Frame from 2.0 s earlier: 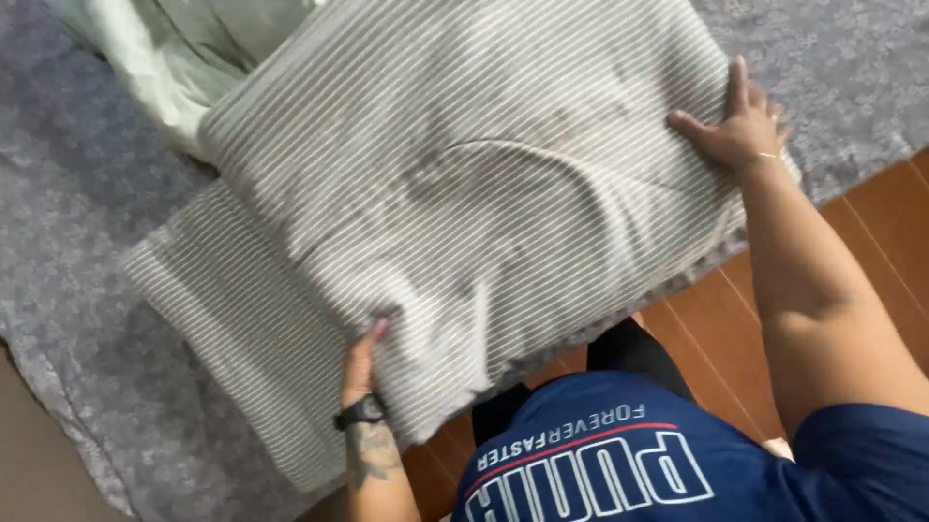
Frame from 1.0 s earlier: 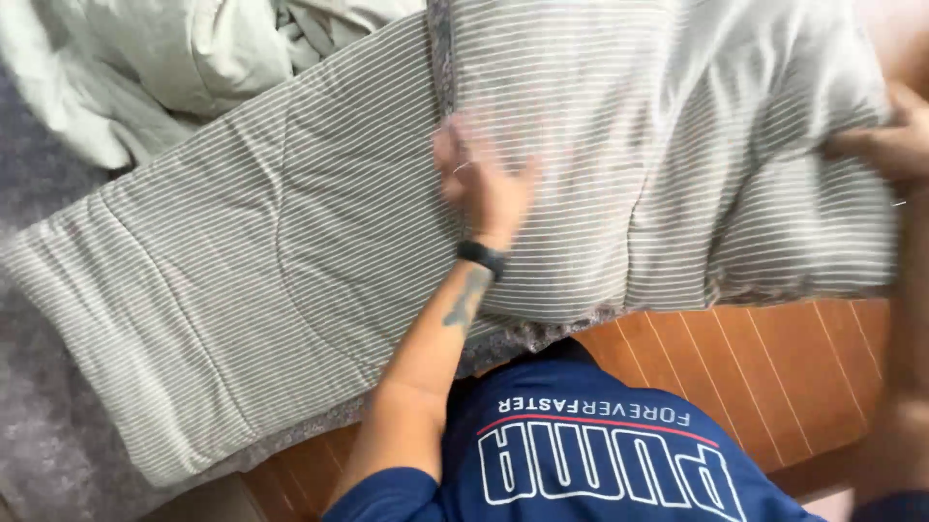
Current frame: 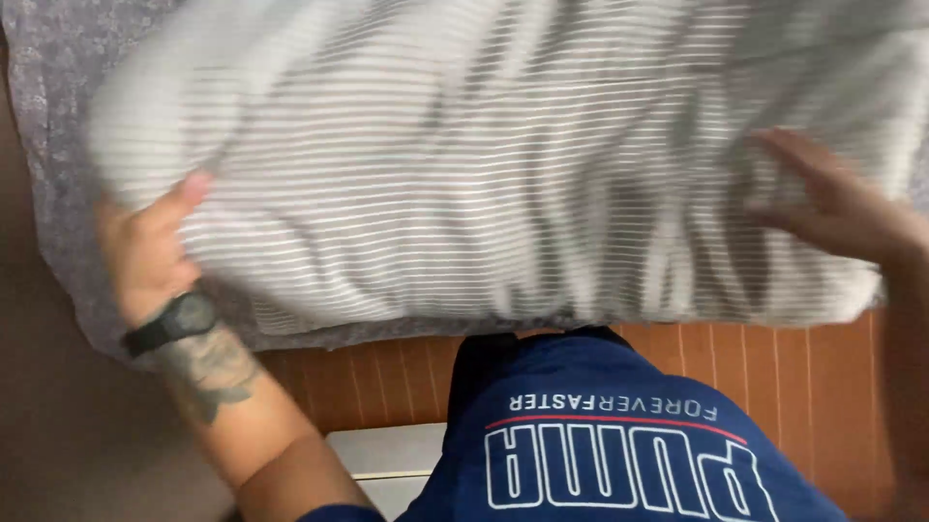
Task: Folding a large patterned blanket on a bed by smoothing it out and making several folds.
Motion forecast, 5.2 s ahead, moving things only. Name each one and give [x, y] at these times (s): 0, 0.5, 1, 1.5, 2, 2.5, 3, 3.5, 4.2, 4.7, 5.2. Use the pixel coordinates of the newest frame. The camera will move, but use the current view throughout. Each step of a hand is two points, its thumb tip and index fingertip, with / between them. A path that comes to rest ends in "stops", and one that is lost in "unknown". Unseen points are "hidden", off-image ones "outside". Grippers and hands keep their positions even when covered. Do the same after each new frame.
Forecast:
grey and white striped blanket: [515, 160] [506, 185] [500, 163] [607, 119] [674, 152] [712, 139] [774, 107] [747, 129] [703, 145] [635, 165] [593, 184]
left hand: [220, 198]/[180, 158] [313, 185]/[236, 162] [568, 312]/[594, 250] [596, 252]/[653, 204] [779, 243]/[810, 203] [679, 100]/[681, 44] outside outside [633, 92]/[629, 58] [548, 201]/[540, 165] [326, 218]/[289, 227]
right hand: [747, 202]/[751, 135] [564, 245]/[565, 218] [800, 258]/[765, 285] outside/[927, 158] outside [897, 93]/outside [868, 86]/[890, 55] [844, 100]/[868, 73] [873, 74]/[893, 54] [606, 264]/[593, 233] [605, 189]/[648, 156]

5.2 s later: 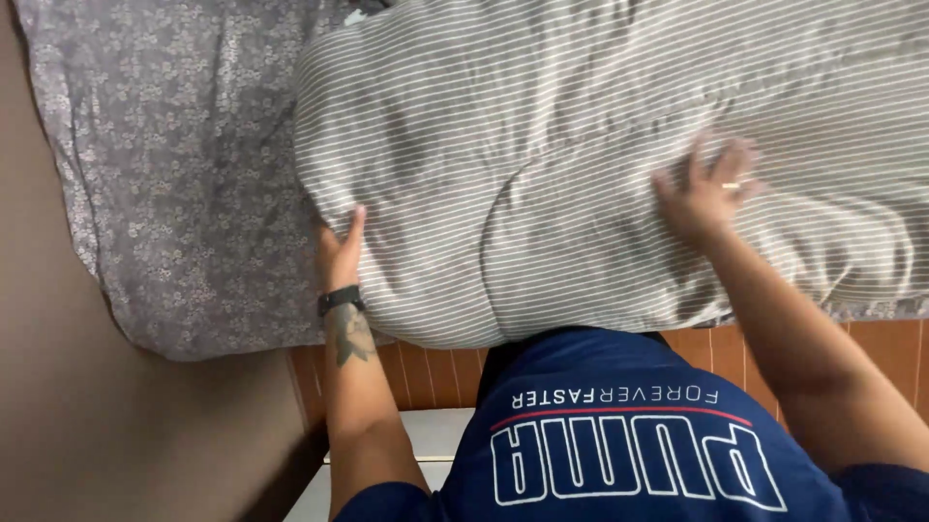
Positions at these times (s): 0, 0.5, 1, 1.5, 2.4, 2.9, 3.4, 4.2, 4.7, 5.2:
grey and white striped blanket: [653, 167] [658, 157] [664, 171] [672, 186] [610, 179] [634, 162] [671, 158] [684, 106] [702, 75] [747, 97]
left hand: [363, 207]/[324, 215] [498, 228]/[483, 195] [375, 152]/[318, 124] [479, 160]/[442, 105] [354, 28]/[334, 9] [357, 214]/[342, 200] [493, 209]/[457, 187] [514, 56]/[497, 14] [500, 9]/outside [491, 103]/[452, 83]
right hand: [664, 171]/[715, 133] [486, 170]/[503, 97] [525, 218]/[541, 152] [562, 238]/[584, 190] [581, 281]/[603, 235] [442, 229]/[433, 188] [665, 226]/[680, 182] [572, 77]/[555, 38] outside outside

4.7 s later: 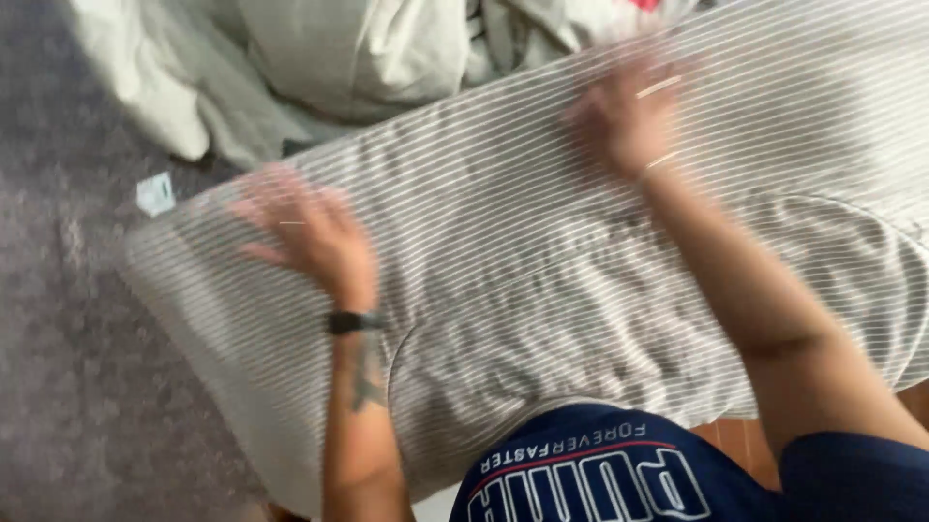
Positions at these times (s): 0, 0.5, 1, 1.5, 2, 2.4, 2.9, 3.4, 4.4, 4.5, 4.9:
grey and white striped blanket: [559, 239] [610, 238] [597, 255] [579, 267] [565, 295] [510, 305] [430, 330] [402, 321] [358, 422] [368, 427] [357, 436]
left hand: [341, 200]/[291, 177] [359, 273]/[311, 264] [513, 377]/[487, 344] [420, 439]/[404, 471] [354, 486]/[354, 462] [318, 479]/[310, 490] [341, 414]/[300, 416] [350, 405]/[313, 406] [335, 511]/[329, 515] [339, 508]/[329, 515] [313, 485]/[266, 483]
right hand: [584, 118]/[613, 62] [847, 97]/[903, 77] [829, 262]/[853, 221] outside/[926, 289] [890, 265]/[922, 269] [530, 358]/[541, 301] [335, 333]/[282, 295] [237, 236]/[264, 237] [322, 441]/[274, 472] [314, 449]/[291, 471] [285, 449]/[272, 467]

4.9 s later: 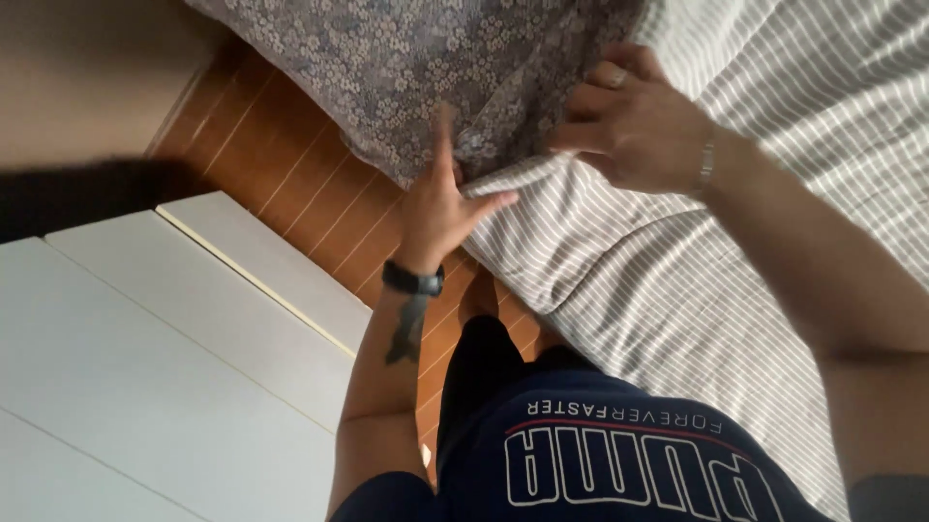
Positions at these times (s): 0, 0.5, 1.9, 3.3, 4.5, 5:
grey and white striped blanket: [726, 225] [732, 198] [749, 267] [784, 295] [801, 330] [854, 398]
left hand: [510, 197]/[460, 138] [465, 133]/[441, 149] [534, 225]/[492, 196] [859, 177]/[893, 133] [742, 368]/[759, 321] outside
right hand: [574, 145]/[551, 141] [534, 176]/[539, 134] [611, 252]/[631, 214] outside [823, 501]/[834, 496] outside/[819, 510]

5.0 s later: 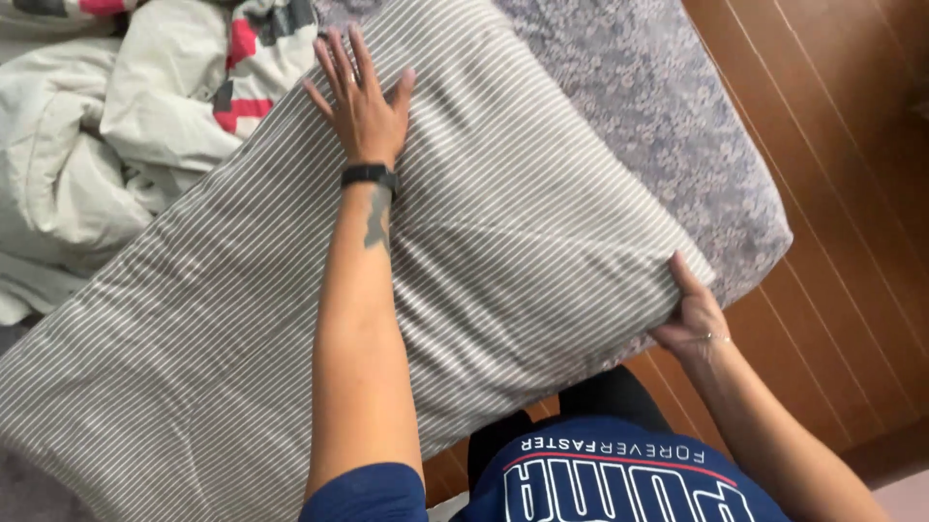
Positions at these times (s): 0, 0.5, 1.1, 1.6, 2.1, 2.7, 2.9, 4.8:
grey and white striped blanket: [392, 297] [458, 252] [433, 268] [352, 302] [322, 352] [276, 435] [254, 471] [380, 340]
left hand: [411, 73]/[353, 34] outside [333, 288]/[292, 276] [313, 313]/[277, 298] [213, 480]/[198, 479] outside outside/[231, 512] [343, 504]/[317, 471]
right hand: [670, 254]/[656, 251] [800, 215]/[769, 212] [561, 160]/[565, 111] [341, 248]/[351, 192] [254, 458]/[231, 421] outside/[229, 494] [211, 506]/[192, 466] [401, 468]/[411, 470]

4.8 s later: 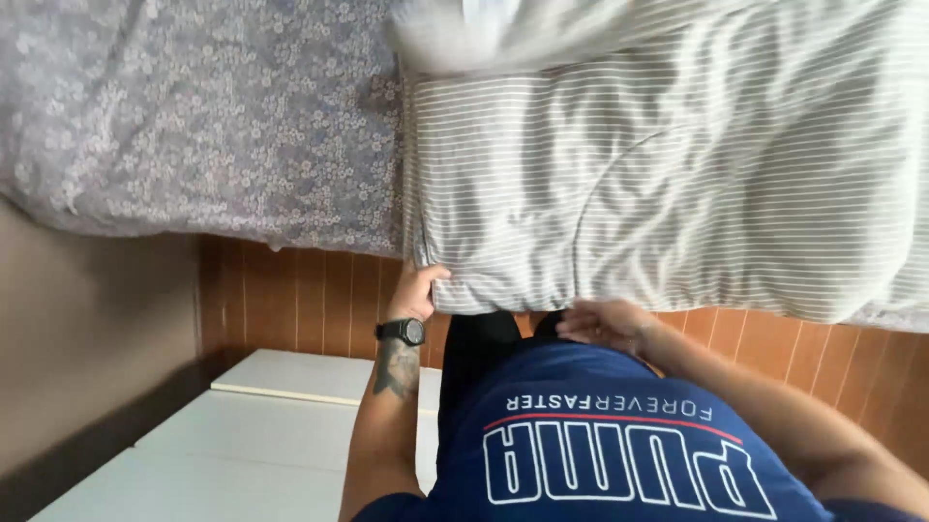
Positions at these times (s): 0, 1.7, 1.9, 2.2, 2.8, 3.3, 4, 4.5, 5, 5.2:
grey and white striped blanket: [660, 160] [617, 108] [615, 106] [616, 113] [594, 41] [562, 5] [625, 86] [635, 121] [692, 128] [697, 132]
left hand: [458, 288]/[448, 242] [510, 116]/[488, 63] [516, 109]/[520, 95] [538, 147]/[536, 170] outside outside [423, 1]/outside [520, 21]/outside [625, 149]/[623, 109] [565, 152]/[545, 111]

